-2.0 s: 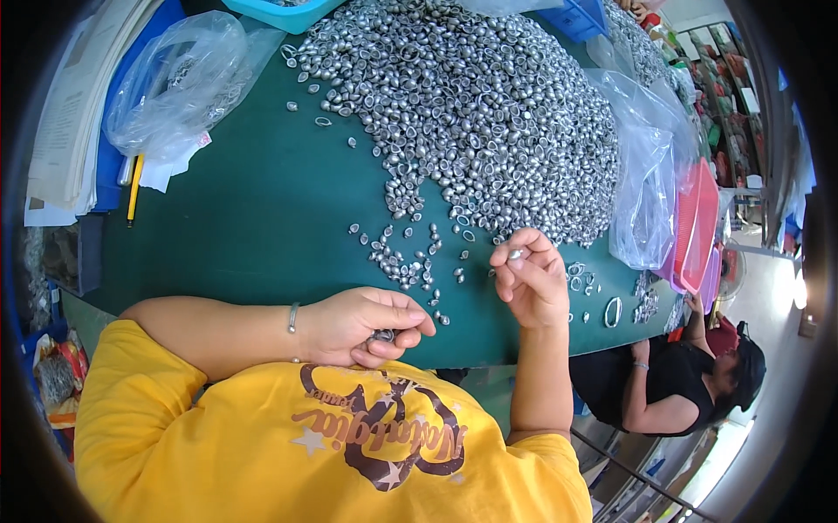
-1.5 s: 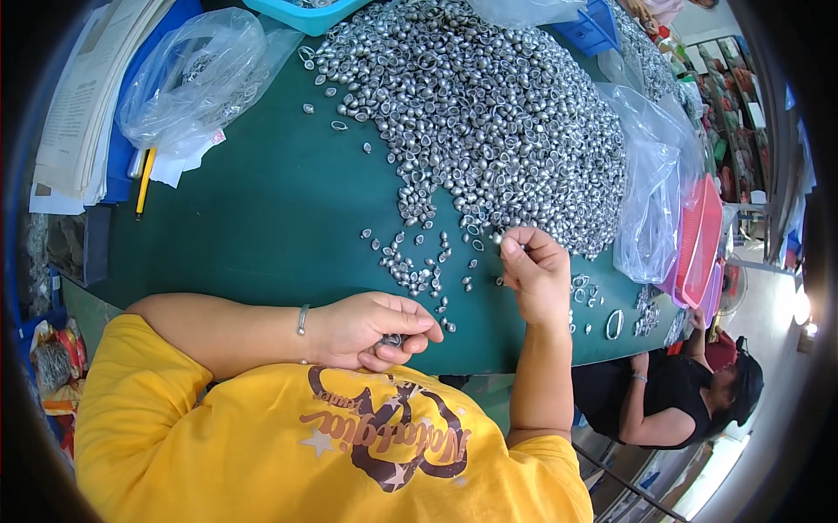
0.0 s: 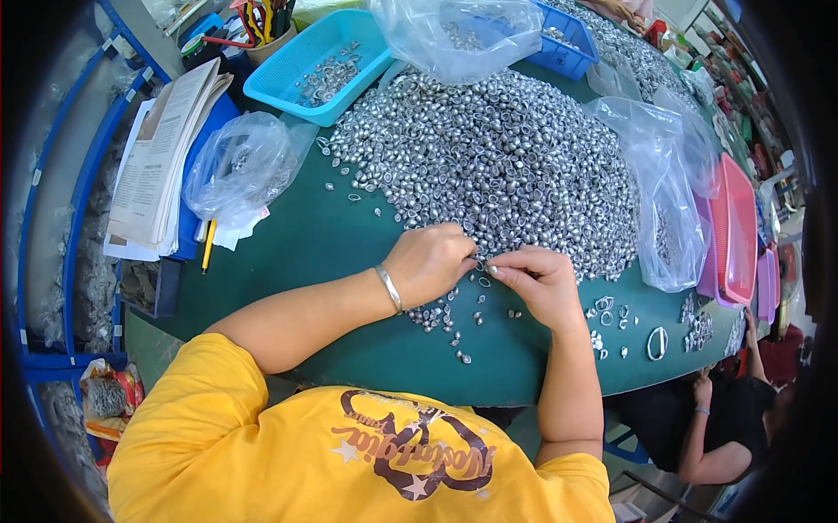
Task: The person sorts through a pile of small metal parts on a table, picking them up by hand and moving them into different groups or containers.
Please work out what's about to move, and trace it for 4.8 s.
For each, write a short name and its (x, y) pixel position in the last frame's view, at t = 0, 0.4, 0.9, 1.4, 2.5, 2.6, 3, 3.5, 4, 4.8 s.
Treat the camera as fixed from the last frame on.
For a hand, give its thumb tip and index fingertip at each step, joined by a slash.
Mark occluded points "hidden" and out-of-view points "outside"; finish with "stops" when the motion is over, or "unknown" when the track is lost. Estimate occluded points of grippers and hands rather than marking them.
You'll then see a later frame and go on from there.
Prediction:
handful of small silver metal caps: hidden (427, 250) (402, 248) (399, 274) hidden hidden hidden hidden (403, 277) (399, 290)
small silver oval cap: hidden (467, 253) (444, 249) (439, 254) hidden hidden hidden hidden hidden hidden
small silver oval cap: hidden hidden (482, 241) (462, 260) hidden hidden hidden hidden hidden hidden
small silver oval cap: hidden hidden hidden hidden hidden hidden hidden hidden (447, 245) (437, 263)
left hand: (469, 262)/(468, 256) (461, 262)/(458, 257) (436, 257)/(434, 250) (427, 250)/(434, 247) (471, 227)/(467, 232) (472, 225)/(468, 231) (331, 67)/(354, 75) (459, 254)/(459, 247) (435, 239)/(447, 245) (424, 259)/(437, 252)
right hand: (498, 272)/(496, 261) (512, 246)/(510, 242) (490, 246)/(489, 236) (466, 268)/(465, 251) (482, 242)/(481, 238) (479, 242)/(479, 235) (487, 250)/(481, 241) (486, 250)/(483, 242) (500, 263)/(498, 253) (481, 240)/(482, 237)

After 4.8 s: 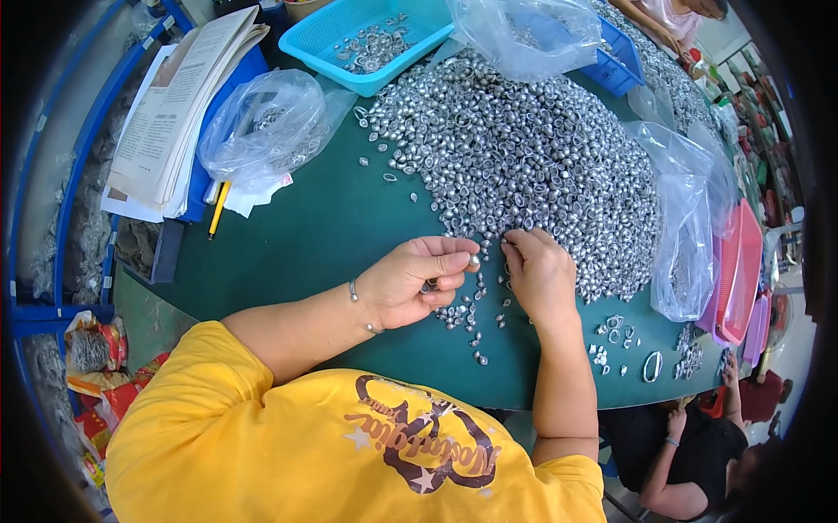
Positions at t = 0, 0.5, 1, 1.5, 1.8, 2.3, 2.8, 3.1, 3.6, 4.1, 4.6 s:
handful of small silver metal caps: (429, 284) (426, 288) (429, 292) (428, 290) (430, 290) (435, 282) (432, 293) (426, 271) (427, 271) (421, 266) (410, 246)
small silver oval cap: hidden (496, 270) (550, 250) hidden hidden hidden hidden hidden hidden hidden hidden
left hand: (460, 255)/(474, 250) (458, 256)/(473, 256) (462, 264)/(477, 260) (461, 251)/(473, 256) (461, 253)/(471, 260) (460, 250)/(470, 258) (465, 258)/(480, 263) (450, 235)/(465, 236) (448, 231)/(460, 233) (441, 216)/(446, 239) (423, 201)/(426, 223)
right hand: (513, 242)/(514, 239) (496, 278)/(499, 263) (554, 246)/(543, 238) (498, 255)/(495, 245) (496, 255)/(501, 251) (501, 261)/(507, 258) (525, 243)/(516, 237) (518, 250)/(514, 248) (487, 255)/(487, 247) (527, 229)/(517, 228) (527, 223)/(523, 231)

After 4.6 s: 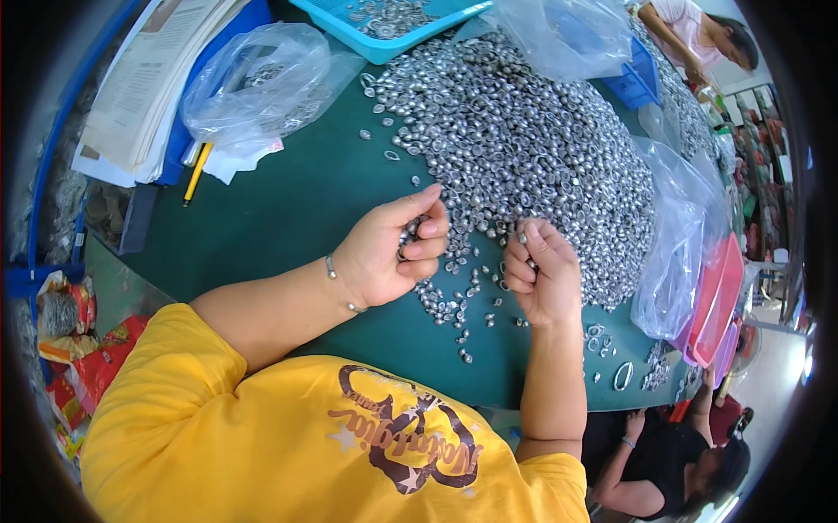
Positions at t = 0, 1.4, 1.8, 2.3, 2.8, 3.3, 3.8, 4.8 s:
handful of small silver metal caps: (410, 235) (436, 329) (435, 326) (438, 327) (437, 329) hidden hidden hidden
small silver oval cap: hidden (553, 299) (575, 314) hidden hidden hidden hidden hidden
left hand: (429, 187)/(431, 213) (468, 301)/(467, 326) stops
right hand: (532, 225)/(526, 232) (561, 304)/(564, 299) (573, 315)/(579, 307) (561, 308)/(564, 297) (545, 322)/(548, 318) (532, 327)/(547, 315) (536, 338)/(565, 326) (557, 311)/(556, 302)

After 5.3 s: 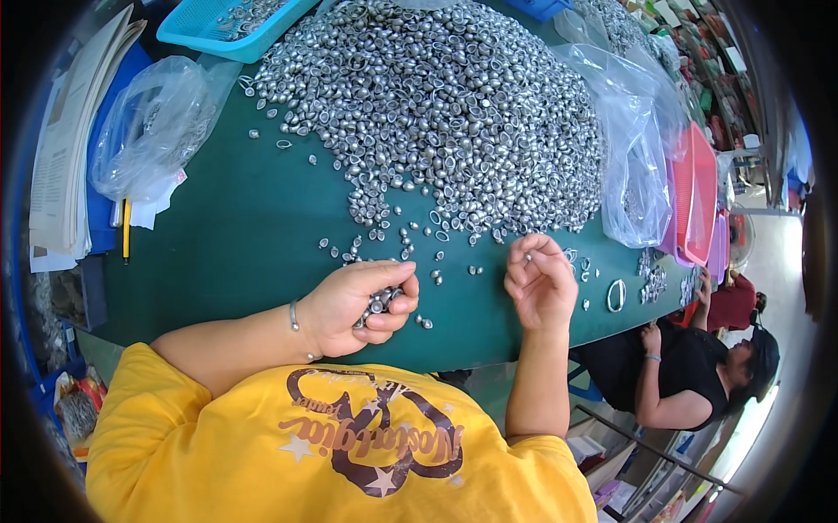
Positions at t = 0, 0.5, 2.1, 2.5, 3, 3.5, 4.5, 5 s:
small silver oval cap: hidden hidden (471, 225) (523, 242) hidden hidden hidden hidden
right hand: (538, 252)/(529, 241) (534, 238)/(530, 232) (478, 232)/(484, 223) (512, 243)/(506, 227) (475, 214)/(480, 204) (472, 211)/(472, 204) (465, 219)/(466, 213) (500, 240)/(494, 227)

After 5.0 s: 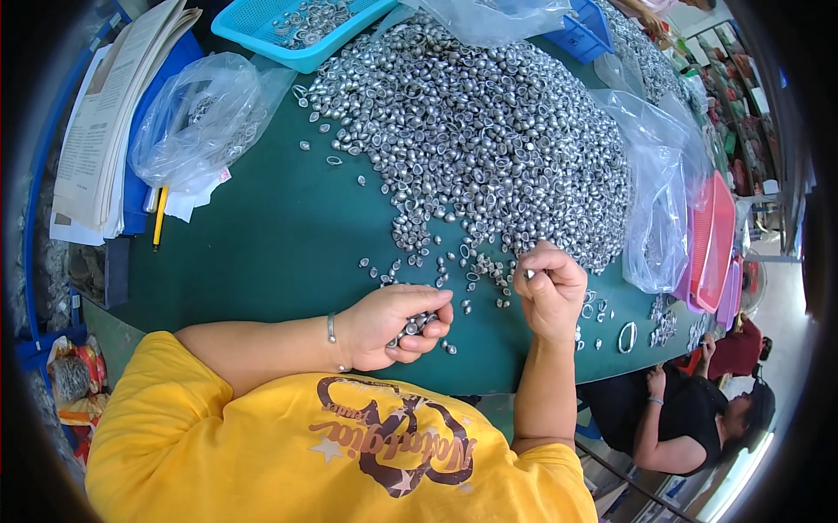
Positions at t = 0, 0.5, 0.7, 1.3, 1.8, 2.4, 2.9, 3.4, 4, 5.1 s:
small silver oval cap: (529, 273) (516, 273) (512, 280) hidden hidden hidden hidden hidden hidden hidden
right hand: (530, 278)/(525, 265) (510, 279)/(519, 271) (512, 280)/(526, 273) (489, 274)/(492, 265) (536, 262)/(527, 261) (493, 234)/(495, 235) (476, 234)/(474, 228) (544, 237)/(538, 241) (484, 238)/(482, 232) (496, 254)/(494, 242)

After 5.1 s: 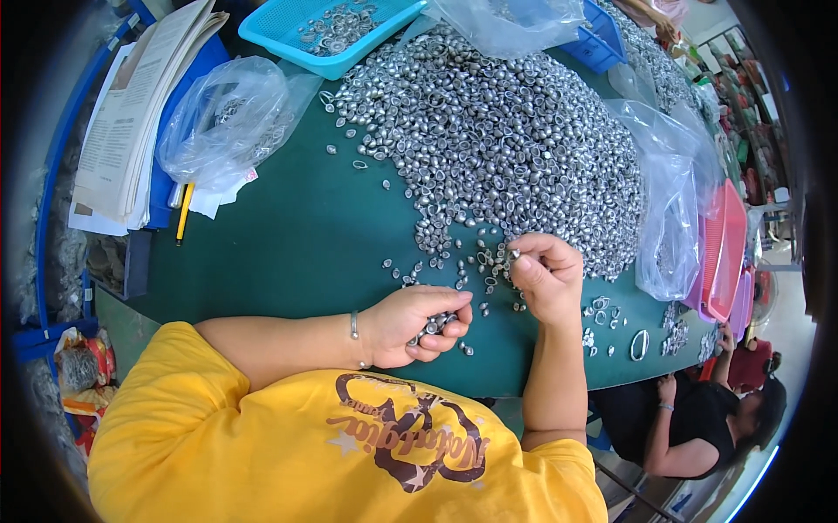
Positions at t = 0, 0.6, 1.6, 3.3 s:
right hand: (514, 258)/(512, 246) (482, 232)/(480, 221) (482, 239)/(477, 228) (484, 211)/(493, 215)

